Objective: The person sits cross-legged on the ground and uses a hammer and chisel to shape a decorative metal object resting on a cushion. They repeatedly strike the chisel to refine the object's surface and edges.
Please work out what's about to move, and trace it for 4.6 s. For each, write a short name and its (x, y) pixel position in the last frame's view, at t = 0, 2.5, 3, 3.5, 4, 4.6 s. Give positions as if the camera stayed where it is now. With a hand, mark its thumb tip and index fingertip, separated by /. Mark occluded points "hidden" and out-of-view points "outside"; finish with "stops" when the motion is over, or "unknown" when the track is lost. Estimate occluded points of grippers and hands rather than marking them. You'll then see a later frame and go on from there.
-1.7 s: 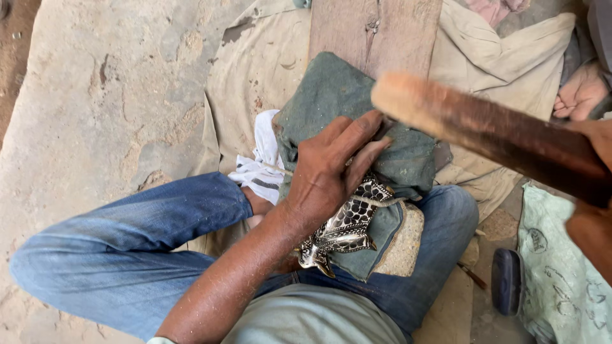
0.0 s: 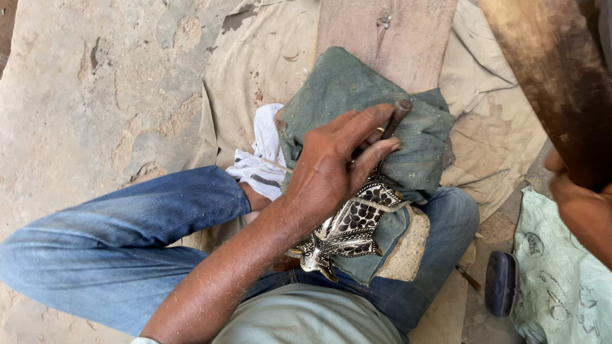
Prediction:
small metal chisel: (392, 122) (367, 152) (336, 212) (377, 255) (371, 249) (419, 242)
left hand: (397, 147)/(393, 109) (370, 172)/(363, 139) (354, 237)/(346, 215) (382, 268)/(382, 245) (381, 275)/(381, 246) (415, 330)/(474, 327)

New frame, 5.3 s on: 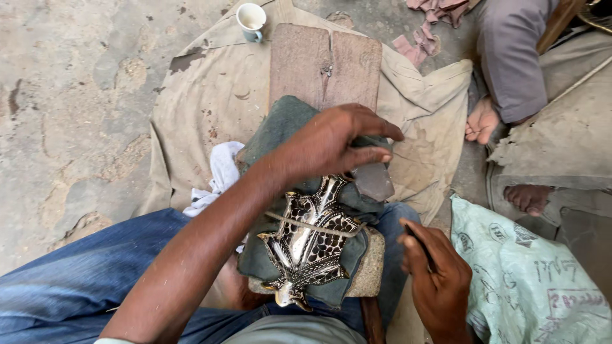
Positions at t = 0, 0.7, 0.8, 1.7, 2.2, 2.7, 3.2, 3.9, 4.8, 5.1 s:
small metal chisel: (419, 247) (384, 182) (386, 182) (365, 166) (380, 181) (411, 175) (345, 341) hidden hidden hidden
engraved black and brass ornament: (311, 234) (311, 234) (311, 234) (311, 234) (311, 234) (311, 234) (311, 234) (311, 234) (335, 210) (340, 214)
flat gray sharpening stone: (374, 180) (359, 168) (357, 169) (351, 172) (356, 181) (399, 181) (398, 193) (395, 210) stops
thin beige rope: (311, 226) (311, 226) (311, 226) (311, 226) (311, 226) (311, 226) (311, 226) (311, 226) (337, 210) (349, 264)
left hand: (389, 164)/(401, 137) (372, 155)/(374, 148) (371, 154)/(373, 147) (371, 156)/(375, 149) (364, 134)/(367, 129) (135, 292)/(138, 259) outside outside/(279, 314) (306, 227)/(305, 202) (300, 272)/(311, 254)
right hand: (410, 242)/(407, 222) (381, 186)/(379, 172) (380, 188)/(377, 173) (374, 191)/(362, 168) (360, 186)/(372, 163) (389, 179)/(409, 177) (408, 341)/(373, 340) (319, 332)/(324, 306) (382, 238)/(381, 221) (399, 267)/(397, 265)

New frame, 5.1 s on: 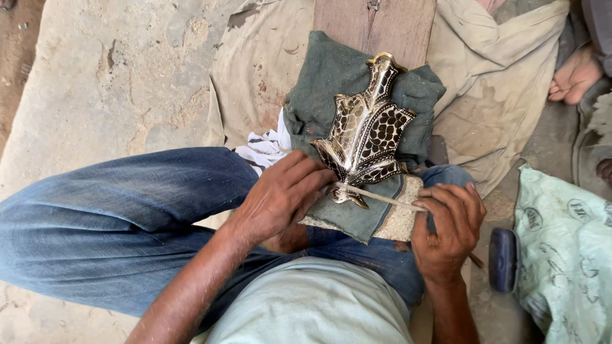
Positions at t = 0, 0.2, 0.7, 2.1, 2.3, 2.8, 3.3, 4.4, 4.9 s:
wooden mallet stick: (403, 247) (403, 247) (418, 252) (488, 251) (477, 212) (483, 243) (482, 242) (503, 266) (460, 256)
small metal chisel: hidden hidden (349, 148) (359, 160) (385, 173) (387, 195) (375, 146) (392, 180) (389, 179)
engraved black and brass ornament: (365, 132) (370, 119) stops
thin beige rope: (375, 196) (364, 190) (370, 189) stops
left hand: (321, 187)/(331, 169) (300, 192)/(317, 168) (349, 165)/(359, 141) (356, 180)/(360, 151) (368, 185)/(389, 159) (362, 192)/(393, 186) (369, 168)/(384, 133) (372, 186)/(402, 171) (367, 189)/(398, 171)
right hand: (428, 202)/(426, 197) (434, 212)/(438, 189) (397, 183)/(399, 159) (421, 240)/(446, 234) (418, 247)/(434, 243) (455, 262)/(481, 260) (437, 274)/(459, 257) (423, 278)/(453, 269) (427, 278)/(453, 271)

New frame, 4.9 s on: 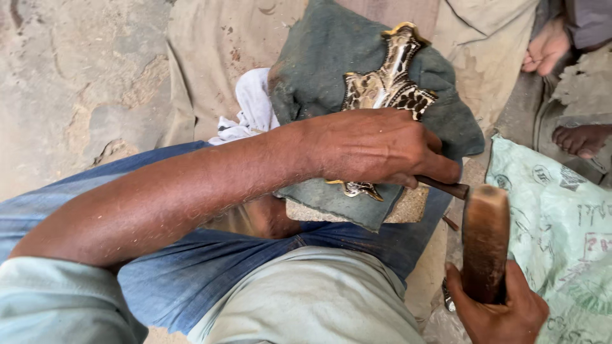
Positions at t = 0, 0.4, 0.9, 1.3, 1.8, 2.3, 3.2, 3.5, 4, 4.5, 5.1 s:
wooden mallet stick: (485, 247) (480, 246) (527, 275) (527, 281) (489, 259) (474, 241) (548, 221) (587, 186) (556, 179) (561, 190) (579, 195)
small metal chisel: (442, 185) (444, 188) (445, 190) (447, 191) (443, 193) (446, 197) (432, 135) (456, 166) (458, 163) (465, 167) (468, 166)
left hand: (416, 196)/(452, 176) (418, 197)/(453, 178) (416, 192)/(455, 178) (421, 191)/(455, 180) (423, 192)/(458, 183) (421, 199)/(465, 190) (432, 166)/(435, 135) (440, 184)/(454, 150) (441, 186)/(462, 151) (449, 187)/(470, 151) (453, 188)/(475, 153)
right hand: (451, 269)/(478, 261) (442, 267)/(466, 262) (442, 266)/(463, 265) (445, 265)/(469, 269) (435, 267)/(458, 268) (439, 261)/(461, 262) (478, 237)/(500, 227) (549, 230)/(561, 206) (573, 235)/(595, 200) (559, 237)/(583, 204) (542, 232)/(573, 201)

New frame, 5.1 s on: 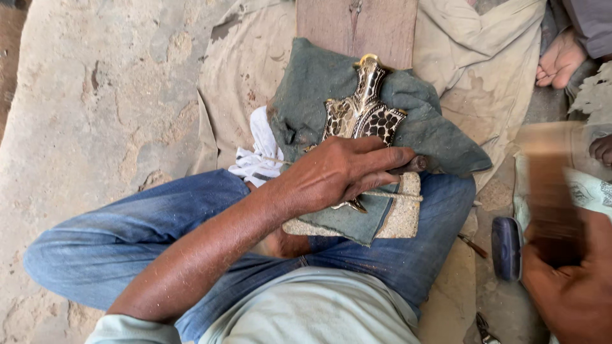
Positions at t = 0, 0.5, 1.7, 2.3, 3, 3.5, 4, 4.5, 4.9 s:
wooden mallet stick: (553, 196) (504, 194) (510, 168) (510, 182) (567, 173) (508, 189) (562, 202) (549, 251) (554, 238)
small metal chisel: (406, 165) (410, 168) (406, 152) (409, 154) (422, 153) (419, 158) (425, 156) (425, 142) (422, 145)
left hand: (395, 186)/(412, 154) (399, 186)/(416, 156) (406, 170)/(413, 138) (406, 171)/(419, 138) (411, 171)/(425, 142) (412, 173)/(430, 143) (415, 172)/(435, 146) (413, 162)/(432, 129) (412, 166)/(439, 131)
right hand: (522, 238)/(547, 202) (524, 244)/(545, 201) (566, 217)/(572, 200) (540, 215)/(542, 208) (535, 224)/(541, 207) (528, 226)/(538, 211) (528, 231)/(535, 212) (487, 227)/(530, 213) (508, 225)/(547, 215)

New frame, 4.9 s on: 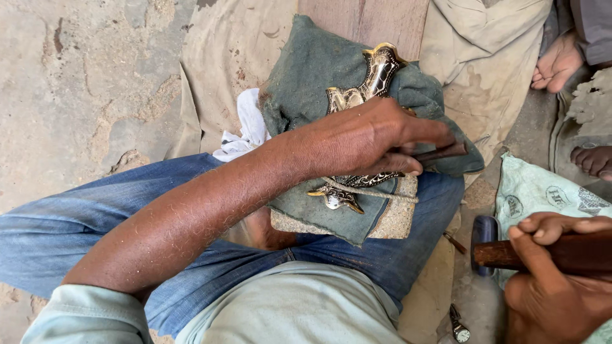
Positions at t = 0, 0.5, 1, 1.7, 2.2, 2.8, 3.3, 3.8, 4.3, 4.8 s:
wooden mallet stick: (555, 256) (546, 259) (520, 268) (499, 220) (530, 255) (528, 257) (483, 229) (536, 259) (514, 250) (529, 314)
small metal chisel: (435, 154) (435, 170) (411, 164) (425, 182) (426, 181) (428, 184) (430, 189) (434, 188) (434, 191) (441, 139)
left hand: (422, 176)/(455, 140) (411, 187)/(454, 161) (400, 183)/(415, 152) (408, 193)/(437, 170) (407, 194)/(443, 173) (413, 182)/(448, 172) (410, 178)/(450, 172) (412, 177)/(454, 170) (415, 190)/(456, 174) (430, 169)/(451, 129)
right hand: (508, 239)/(550, 233) (484, 246)/(503, 241) (481, 260)/(520, 242) (480, 260)/(503, 254) (471, 249)/(492, 250) (464, 248)/(483, 253) (463, 250)/(483, 258) (466, 252)/(487, 256) (466, 255)/(483, 257) (486, 275)/(518, 275)

